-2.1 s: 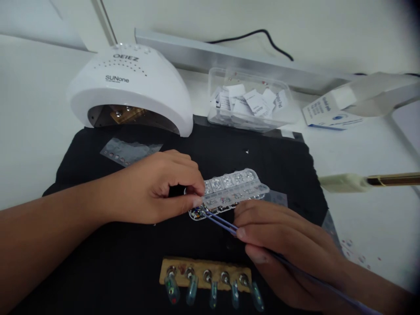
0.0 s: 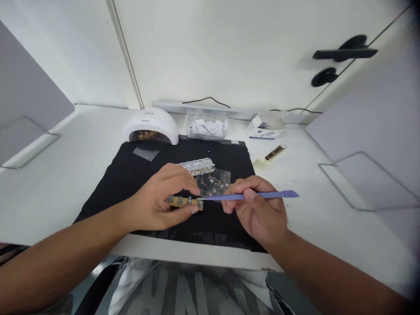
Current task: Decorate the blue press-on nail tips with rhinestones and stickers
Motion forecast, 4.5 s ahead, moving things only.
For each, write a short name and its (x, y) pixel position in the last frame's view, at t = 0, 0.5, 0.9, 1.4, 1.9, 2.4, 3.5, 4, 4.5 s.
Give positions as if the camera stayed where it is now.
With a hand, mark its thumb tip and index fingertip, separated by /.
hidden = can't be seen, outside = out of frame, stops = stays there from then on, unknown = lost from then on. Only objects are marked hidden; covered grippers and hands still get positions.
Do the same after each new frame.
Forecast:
purple tweezers: (248, 196) (241, 187) (244, 184) (250, 179) (250, 212) (235, 238) (230, 230) (230, 230) (239, 234)
left hand: (198, 207)/(200, 197) (197, 199)/(202, 196) (189, 189)/(196, 184) (176, 178)/(179, 175) (173, 205)/(183, 196) (172, 206)/(181, 198) (174, 206)/(183, 199) (175, 205)/(184, 198) (172, 207)/(187, 195)
right hand: (245, 188)/(239, 192) (241, 179)/(235, 184) (241, 176)/(238, 180) (248, 170)/(242, 175) (240, 214)/(226, 207) (222, 236)/(216, 224) (216, 225)/(211, 216) (216, 224)/(210, 217) (230, 230)/(221, 221)

